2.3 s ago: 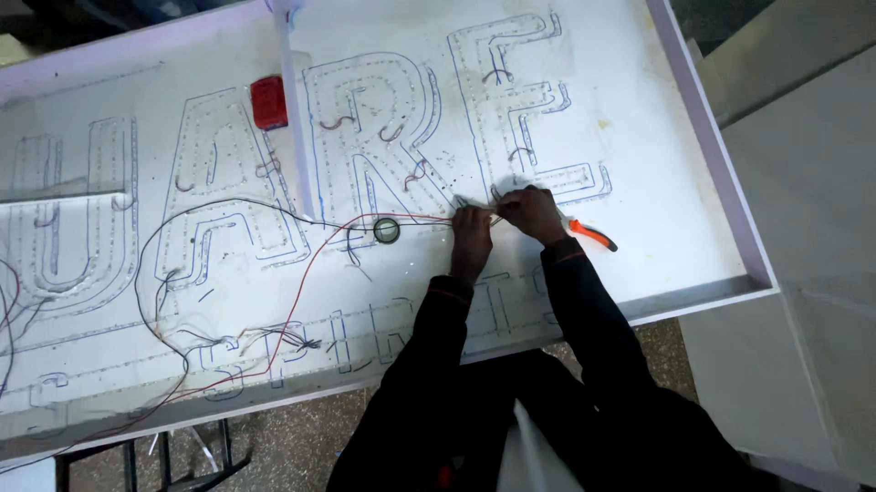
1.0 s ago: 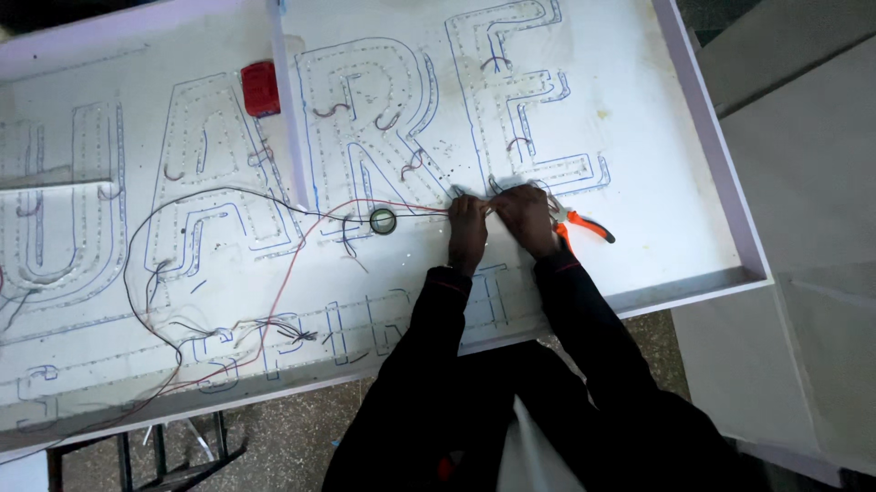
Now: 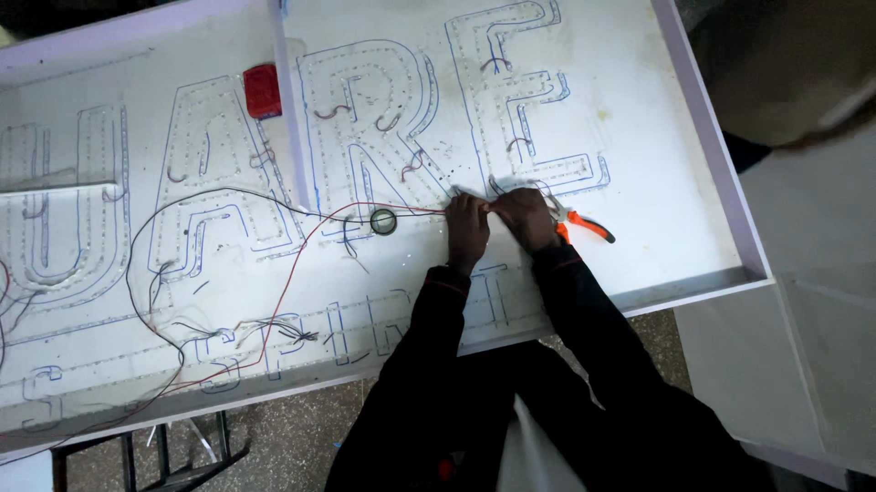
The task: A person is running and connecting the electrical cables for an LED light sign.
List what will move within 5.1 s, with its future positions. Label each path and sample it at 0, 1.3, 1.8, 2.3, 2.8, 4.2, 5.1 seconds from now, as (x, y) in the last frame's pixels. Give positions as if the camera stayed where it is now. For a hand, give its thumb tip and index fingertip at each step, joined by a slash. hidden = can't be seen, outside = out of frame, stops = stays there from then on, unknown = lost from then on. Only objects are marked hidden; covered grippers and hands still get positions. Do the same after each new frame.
red and black wire pair: (324, 216) (320, 213) (319, 215) (333, 224) (334, 236) (342, 250) (269, 311)
left hand: (486, 206)/(486, 207) (486, 207)/(482, 206) (489, 204)/(485, 204) (478, 212)/(480, 210) (462, 219)/(458, 219) (421, 224)/(405, 234) (254, 318)/(253, 316)
right hand: (487, 207)/(488, 206) (492, 204)/(489, 201) (494, 203)/(489, 202) (490, 205)/(488, 206) (487, 208)/(489, 208) (458, 220)/(465, 215) (464, 217)/(464, 215)

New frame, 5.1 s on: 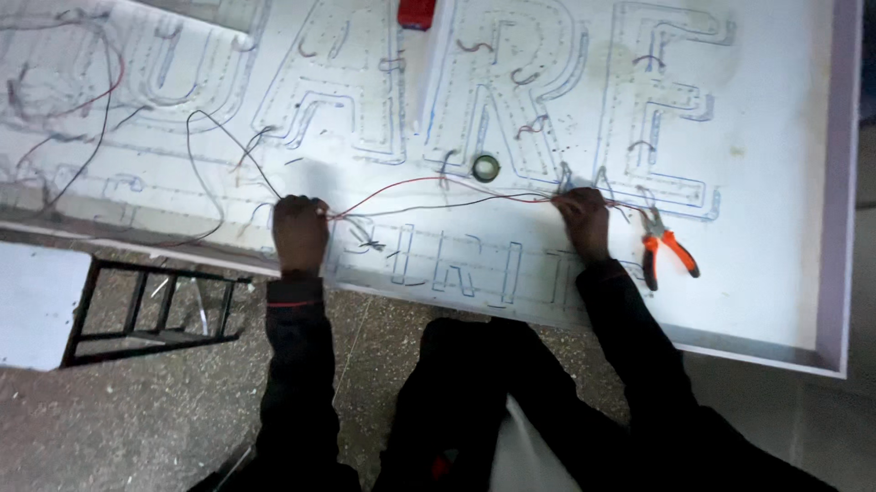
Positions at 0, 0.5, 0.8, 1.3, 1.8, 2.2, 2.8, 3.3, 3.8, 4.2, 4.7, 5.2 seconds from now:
red and black wire pair: (342, 213) (299, 190) (290, 150) (310, 193) (309, 200) (316, 217) (332, 210) (322, 215) (328, 215) (331, 200) (333, 189) (337, 188)
left hand: (325, 214)/(324, 211) (199, 163)/(191, 169) (125, 98)/(98, 106) (182, 150)/(160, 112) (187, 198)/(145, 128) (215, 176)/(196, 141) (437, 208)/(445, 201) (413, 204)/(421, 181) (413, 204)/(417, 199) (407, 200)/(418, 198) (410, 195)/(420, 185) (411, 189)/(410, 186)
right hand: (553, 201)/(553, 200) (554, 203)/(553, 201) (554, 202)/(552, 201) (551, 201)/(550, 200) (562, 199)/(559, 195) (553, 204)/(556, 202) (551, 207)/(557, 208) (549, 204)/(558, 204) (525, 199)/(524, 194) (493, 206)/(500, 178) (505, 209)/(506, 206) (506, 210)/(504, 207)

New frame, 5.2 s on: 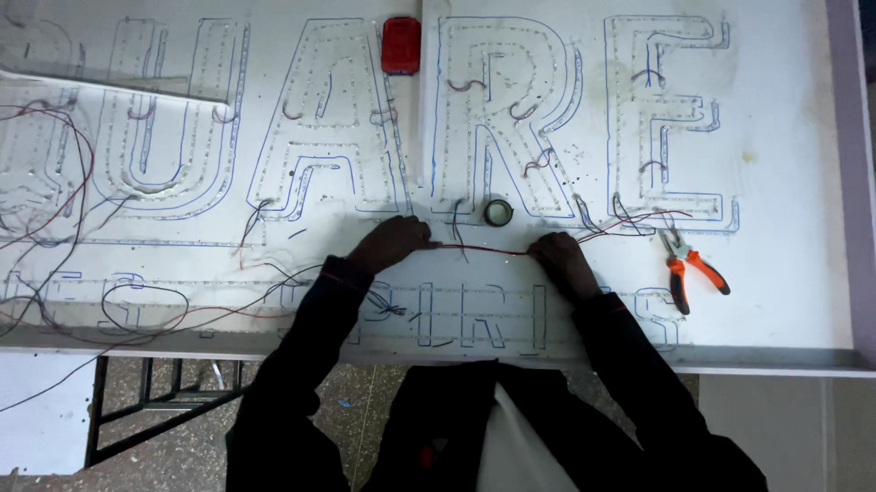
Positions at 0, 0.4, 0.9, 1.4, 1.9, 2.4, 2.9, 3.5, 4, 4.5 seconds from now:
red and black wire pair: (356, 257) (351, 251) (346, 236) (361, 247) (358, 238) (355, 243) (346, 260) (348, 268) stops
orange-handled pliers: (687, 264) (687, 264) (687, 264) (687, 264) (688, 266) (635, 254) (456, 283) (492, 275) (475, 293) (493, 271)
left hand: (432, 247)/(429, 241) (395, 252)/(427, 239) (395, 235)/(415, 226) (451, 242)/(450, 238) (442, 244)/(454, 237) (449, 239)/(447, 240) (449, 246)/(450, 237) (445, 242)/(442, 237) (451, 244)/(451, 241) (452, 246)/(452, 245)
right hand: (532, 253)/(528, 249) (534, 253)/(528, 249) (533, 254)/(530, 250) (586, 245)/(594, 237) (671, 273)/(685, 284) (612, 272)/(623, 277) (446, 291)/(454, 290) (519, 315)/(513, 275) (479, 291)/(469, 293) (486, 278)/(492, 288)

